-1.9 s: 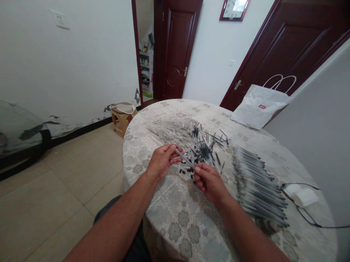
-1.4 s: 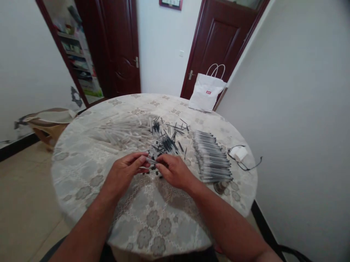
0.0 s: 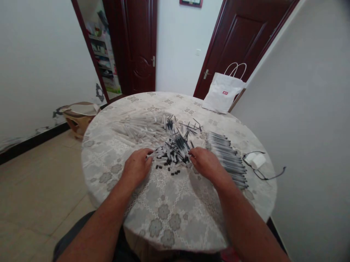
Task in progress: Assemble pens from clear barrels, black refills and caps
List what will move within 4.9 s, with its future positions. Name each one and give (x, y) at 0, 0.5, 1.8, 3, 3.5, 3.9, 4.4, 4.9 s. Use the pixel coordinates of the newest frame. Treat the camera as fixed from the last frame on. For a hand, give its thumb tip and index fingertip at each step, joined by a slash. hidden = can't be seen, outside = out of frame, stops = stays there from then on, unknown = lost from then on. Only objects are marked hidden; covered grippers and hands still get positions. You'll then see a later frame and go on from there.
black pen refill: hidden hidden hidden hidden (175, 150) (171, 150) (166, 154) (164, 155)
left hand: (152, 158)/(154, 153) (156, 167)/(161, 163) (149, 157)/(151, 154) (137, 160)/(139, 162) (150, 151)/(151, 149) (152, 152)/(151, 143) (144, 144)/(146, 145) (147, 145)/(149, 147)
right hand: (192, 158)/(191, 157) (180, 164)/(175, 161) (182, 161)/(182, 160) (179, 161)/(180, 162) (181, 159)/(180, 160) (181, 160)/(179, 160) (179, 162)/(178, 163) (179, 163)/(177, 163)

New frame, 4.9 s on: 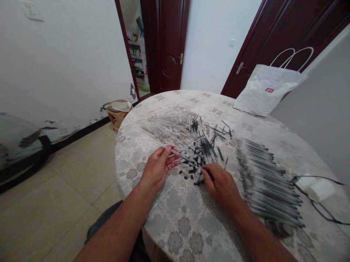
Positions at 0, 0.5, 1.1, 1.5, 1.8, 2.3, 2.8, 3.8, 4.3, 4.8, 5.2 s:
clear pen barrel: (171, 151) (176, 154) (178, 154) (179, 153) (178, 154) (181, 158) (183, 161) stops
small pen tip: hidden hidden hidden (197, 182) (201, 172) (198, 168) (199, 168) hidden hidden hidden hidden
left hand: (172, 148)/(173, 149) (180, 153)/(180, 154) (181, 153)/(182, 156) (180, 152)/(180, 155) (184, 156)/(184, 156) (190, 162)/(189, 160) (193, 165)/(193, 163) (196, 168)/(194, 164) stops
right hand: (205, 172)/(202, 172) (205, 174)/(198, 169) (204, 175)/(203, 175) (200, 185)/(199, 185) (202, 174)/(200, 171) (200, 172)/(200, 169) (202, 170)/(200, 169) (202, 172)/(200, 177) stops

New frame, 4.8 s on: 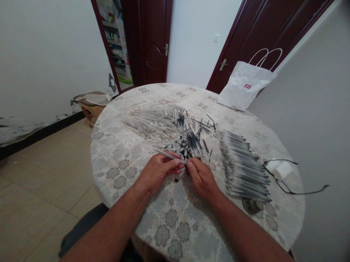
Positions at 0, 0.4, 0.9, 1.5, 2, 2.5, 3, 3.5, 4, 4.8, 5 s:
clear pen barrel: (171, 157) (171, 156) (175, 156) (188, 148) (188, 147) (185, 149) (173, 153) (172, 155) (173, 155) (241, 146) (239, 148)
small pen cap: hidden hidden hidden hidden hidden (168, 155) (155, 144) (160, 147) hidden hidden hidden
left hand: (182, 161)/(181, 159) (182, 161)/(181, 159) (181, 163)/(182, 164) (154, 159)/(158, 155) (169, 167)/(174, 165) (168, 158)/(170, 158) (156, 145)/(157, 143) (160, 145)/(162, 143) (163, 144)/(163, 142) (169, 148)/(167, 147) (169, 147)/(167, 147)
right hand: (189, 164)/(187, 170) (189, 165)/(187, 169) (189, 165)/(187, 163) (196, 162)/(194, 158) (196, 162)/(194, 158) (196, 162)/(194, 159) (191, 165)/(189, 162) (187, 168)/(183, 163) (186, 164)/(183, 165) (248, 150)/(245, 149) (247, 151)/(243, 151)

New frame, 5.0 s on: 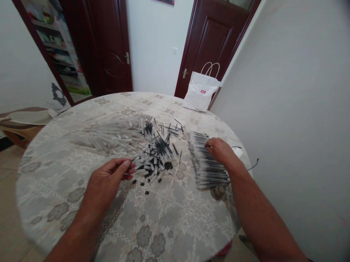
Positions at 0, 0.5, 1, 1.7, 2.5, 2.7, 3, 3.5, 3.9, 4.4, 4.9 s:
bunch of clear pen barrels: hidden (124, 131) (123, 137) (126, 141) (138, 155) (140, 160) (142, 160) (142, 163) (148, 165) (145, 161) (145, 161)
clear pen barrel: hidden hidden hidden hidden hidden hidden hidden hidden hidden (92, 154) (109, 159)
left hand: (131, 162)/(130, 162) (121, 160)/(124, 161) (103, 158)/(109, 160) (84, 157)/(79, 150) (114, 158)/(116, 149) (93, 155)/(89, 145) (84, 153)/(76, 150) (95, 160)/(99, 155) (91, 162)/(92, 152) (93, 162)/(92, 152) (113, 160)/(115, 155)
right hand: (208, 148)/(206, 148) (185, 152)/(183, 153) (132, 144)/(132, 135) (137, 147)/(138, 142) (149, 164)/(151, 161) (149, 168)/(151, 162) (150, 171)/(151, 161) (151, 173)/(151, 163) (162, 174)/(161, 169) (163, 170)/(164, 171) (160, 172)/(156, 167)

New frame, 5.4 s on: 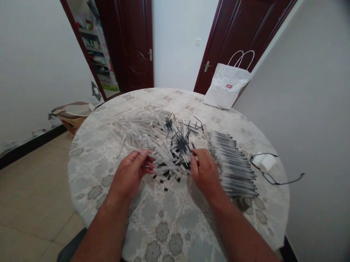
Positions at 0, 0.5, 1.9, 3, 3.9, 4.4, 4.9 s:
clear pen barrel: (142, 152) (136, 156) (136, 158) (139, 157) (154, 151) (162, 154) (161, 155)
black pen refill: (194, 148) (195, 150) (162, 162) hidden hidden hidden hidden
small pen tip: hidden hidden hidden (165, 187) (179, 158) (177, 160) (177, 161)
left hand: (148, 152)/(150, 155) (140, 153)/(140, 156) (146, 155)/(145, 157) (145, 155)/(146, 158) (164, 152)/(162, 152) (169, 157)/(166, 155) (170, 158)/(169, 156)
right hand: (193, 159)/(190, 154) (200, 161)/(200, 160) (177, 169)/(177, 166) (165, 188)/(165, 186) (180, 161)/(181, 159) (178, 163)/(178, 160) (178, 163)/(178, 161)

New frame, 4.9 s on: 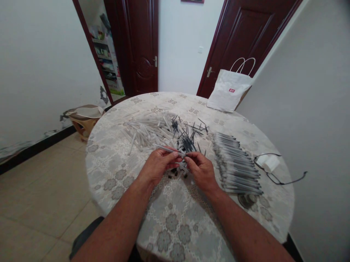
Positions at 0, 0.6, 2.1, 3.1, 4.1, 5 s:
clear pen barrel: (170, 151) (172, 151) (172, 153) (173, 152) (180, 149) (177, 150)
left hand: (179, 154)/(177, 152) (181, 155)/(179, 154) (181, 156)/(179, 156) (176, 151)/(175, 152) (152, 141)/(154, 144) (146, 161)/(149, 157)
right hand: (186, 158)/(186, 157) (188, 159)/(186, 165) (189, 160)/(187, 170) (188, 162)/(188, 162) stops

